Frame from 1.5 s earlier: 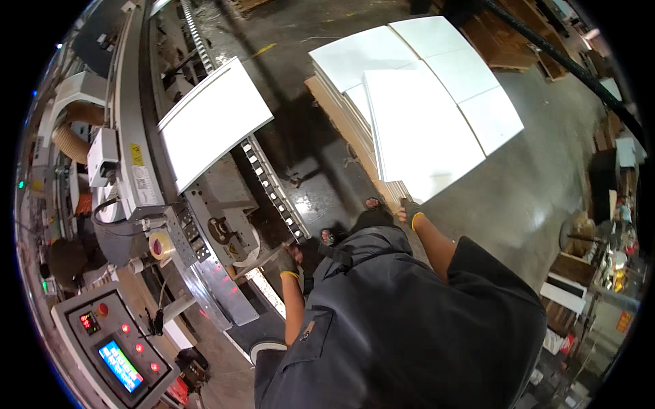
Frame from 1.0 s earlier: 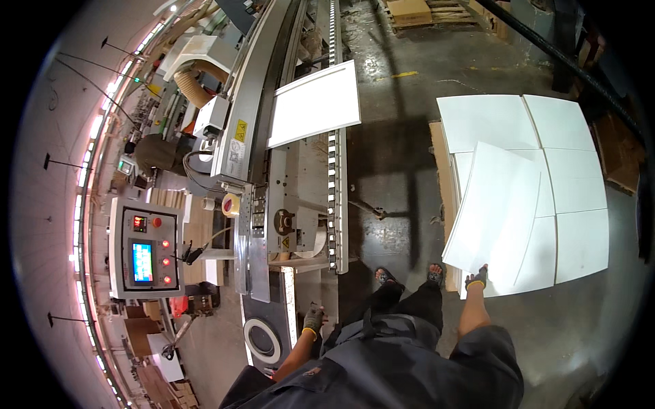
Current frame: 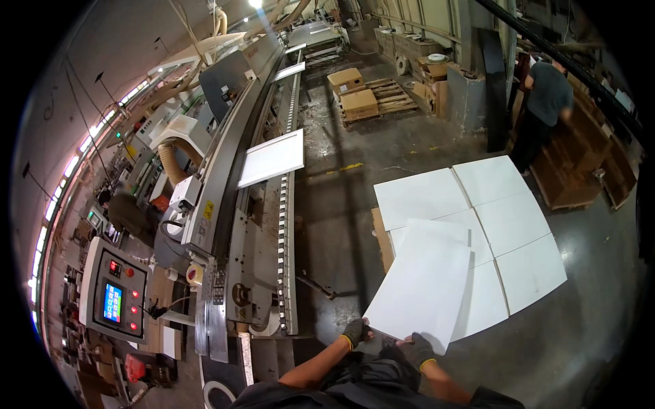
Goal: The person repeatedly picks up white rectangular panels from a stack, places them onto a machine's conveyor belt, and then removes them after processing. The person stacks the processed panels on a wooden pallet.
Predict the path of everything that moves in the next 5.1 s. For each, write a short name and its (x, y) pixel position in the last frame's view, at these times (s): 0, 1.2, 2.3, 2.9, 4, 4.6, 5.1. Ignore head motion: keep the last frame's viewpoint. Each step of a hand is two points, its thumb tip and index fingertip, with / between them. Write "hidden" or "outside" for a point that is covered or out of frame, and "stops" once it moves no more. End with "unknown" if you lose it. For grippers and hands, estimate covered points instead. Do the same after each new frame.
white rectangular panel: (422, 284) (368, 276) (248, 315) (252, 311) (253, 250) (265, 209) (265, 209)
left hand: (366, 316)/(370, 321) (308, 312)/(333, 304) (236, 339)/(245, 334) (238, 340)/(253, 343) (233, 294)/(245, 301) (255, 259)/(263, 262) (294, 294)/(276, 284)
right hand: (400, 342)/(405, 338) (486, 244)/(495, 226) (327, 288)/(335, 298) (329, 289)/(347, 290) (311, 242)/(319, 247) (360, 319)/(368, 326) (408, 332)/(423, 313)

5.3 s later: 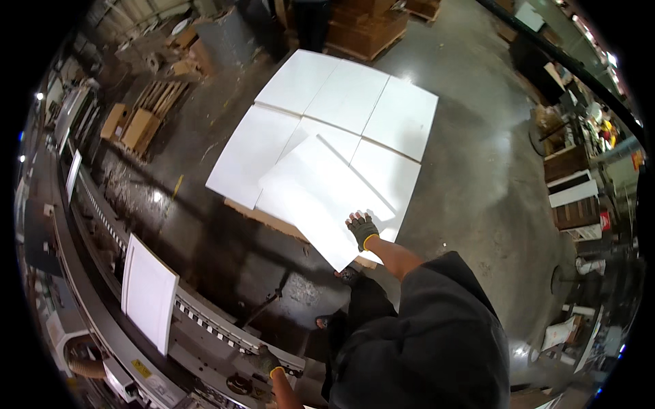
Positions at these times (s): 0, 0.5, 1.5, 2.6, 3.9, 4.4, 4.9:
white rectangular panel: (322, 199) (329, 210) (290, 184) (265, 332) (261, 387) (240, 382) (214, 355)
left hand: (260, 341)/(243, 349) (262, 345)/(244, 357) (256, 327)/(244, 340) outside/(262, 408) outside/(292, 402) (267, 403)/(271, 394) (239, 385)/(246, 378)
right hand: (362, 246)/(350, 220) (365, 258)/(355, 245) (308, 186)/(300, 174) (287, 204)/(307, 212) (277, 317)/(291, 320) (251, 303)/(263, 307) (220, 282)/(229, 278)

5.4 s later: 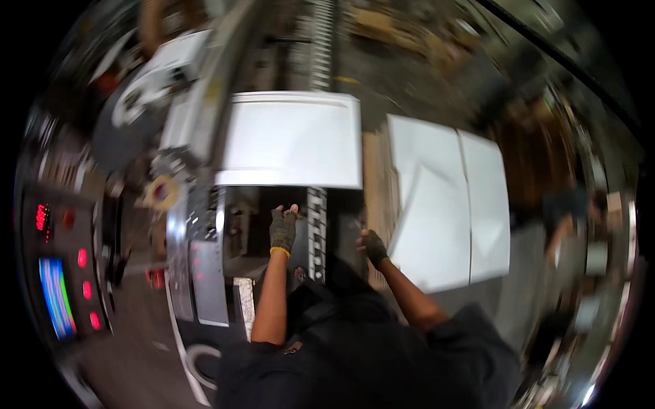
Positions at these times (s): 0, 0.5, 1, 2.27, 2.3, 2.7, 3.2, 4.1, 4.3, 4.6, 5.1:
white rectangular panel: (428, 225) (424, 226) (417, 226) (465, 210) (461, 204) (483, 187) (387, 204) (275, 246) (273, 249) (270, 241) (274, 205)
left hand: (296, 208)/(284, 208) (313, 236)/(295, 227) (308, 237)/(283, 229) (459, 206)/(462, 205) (462, 207)/(461, 202) (389, 223)/(403, 220) (274, 282)/(311, 250) (244, 289)/(251, 284) (249, 291)/(252, 290) (243, 286)/(249, 284) (237, 253)/(246, 250)
right hand: (365, 232)/(362, 233) (399, 276)/(394, 278) (404, 266)/(397, 267) (493, 221)/(498, 212) (501, 215)/(506, 206) (572, 215)/(570, 199) (480, 189)/(469, 189) (366, 225)/(363, 234) (371, 225)/(371, 236) (370, 222)/(371, 232) (361, 190)/(365, 198)

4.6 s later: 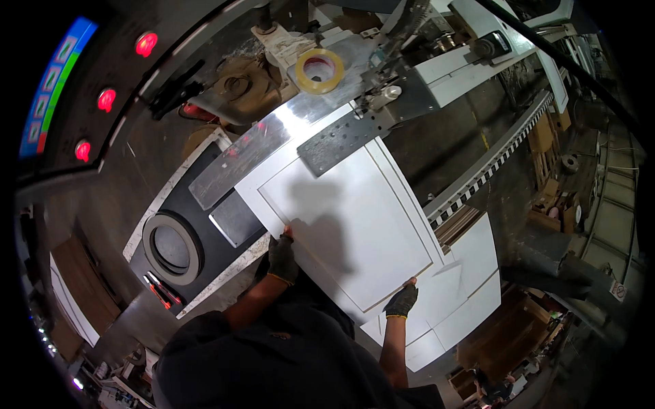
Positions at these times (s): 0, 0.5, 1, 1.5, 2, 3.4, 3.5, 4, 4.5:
white rectangular panel: (343, 210) (380, 203) (413, 171) (550, 122) stops
white rectangular panel: (430, 299) (430, 299) (430, 299) (430, 299) (423, 302) (434, 332) (432, 335) (455, 338) (461, 318)
left hand: (286, 225)/(290, 225) (313, 195)/(319, 196) (364, 150)/(358, 153) (385, 266)/(384, 241) (371, 244)/(372, 226) (399, 305)/(395, 305) (414, 309)/(409, 310) (433, 302)/(432, 293) (400, 287)/(408, 292)
right hand: (415, 279)/(406, 284) (437, 255)/(428, 258) (468, 234)/(457, 232) (362, 307)/(359, 306) (381, 308)/(375, 302) (393, 349)/(411, 347) (404, 348)/(417, 346) (476, 382)/(481, 379) (492, 370)/(487, 363)

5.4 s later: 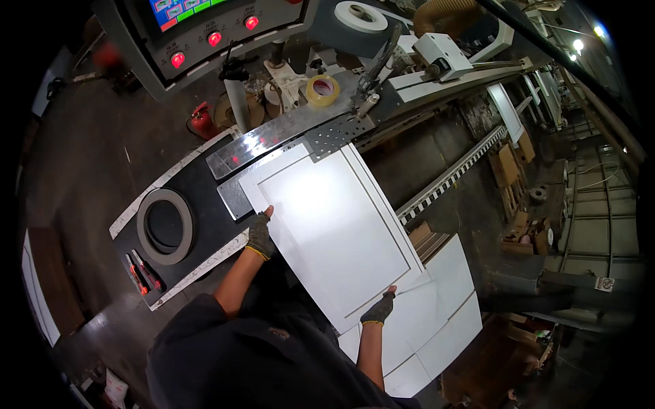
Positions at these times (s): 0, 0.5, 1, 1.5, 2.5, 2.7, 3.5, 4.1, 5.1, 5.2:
white rectangular panel: (327, 230) (328, 220) (335, 218) (364, 208) (501, 122) stops
white rectangular panel: (407, 322) (407, 322) (407, 322) (407, 322) (407, 322) (407, 322) (404, 323) (454, 333) (378, 278) (365, 269)
left hand: (271, 207)/(279, 209) (277, 209)/(275, 207) (288, 205)/(286, 207) (321, 180)/(317, 183) (371, 254)/(371, 228) (366, 246)/(369, 224) (360, 241)/(357, 219) (387, 252)/(385, 230) (317, 251)/(327, 246) (299, 242)/(308, 237)
right hand: (396, 286)/(384, 280) (394, 283)/(385, 279) (402, 277)/(391, 275) (419, 250)/(409, 248) (336, 332)/(336, 336) (332, 329)/(345, 333) (354, 315)/(375, 313) (462, 331)/(468, 330) (443, 320)/(434, 322) (431, 309)/(421, 313)

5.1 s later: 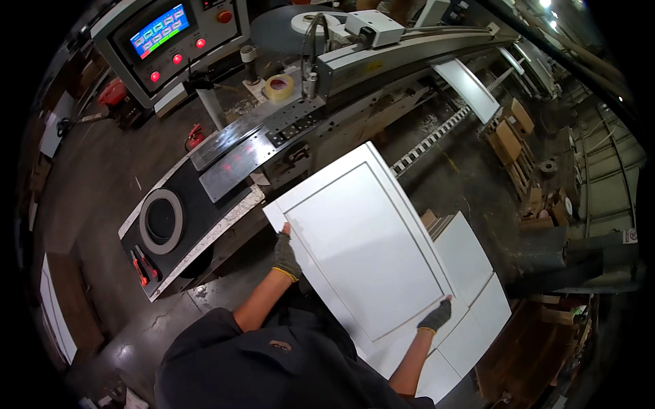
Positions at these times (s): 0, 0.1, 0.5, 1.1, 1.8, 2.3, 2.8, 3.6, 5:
white rectangular panel: (358, 251) (342, 241) (301, 211) (297, 204) (318, 182) (391, 166) (396, 160) (432, 145) (432, 145)
white rectangular panel: (391, 340) (391, 340) (391, 340) (391, 340) (391, 340) (391, 340) (391, 340) (391, 340) (367, 315)
left hand: (287, 224)/(301, 222) (270, 217)/(282, 216) (238, 191)/(245, 198) (251, 213)/(256, 218) (264, 197)/(266, 205) (297, 161)/(298, 171) (324, 131)/(319, 147) (345, 215)/(342, 193) (369, 304)/(365, 298)
right hand: (450, 297)/(439, 301) (432, 285)/(422, 292) (395, 246)/(388, 255) (389, 243)/(385, 250) (397, 223)/(394, 231) (417, 194)/(412, 204) (371, 285)/(368, 289) (325, 334)/(316, 335) (348, 351)/(352, 339)

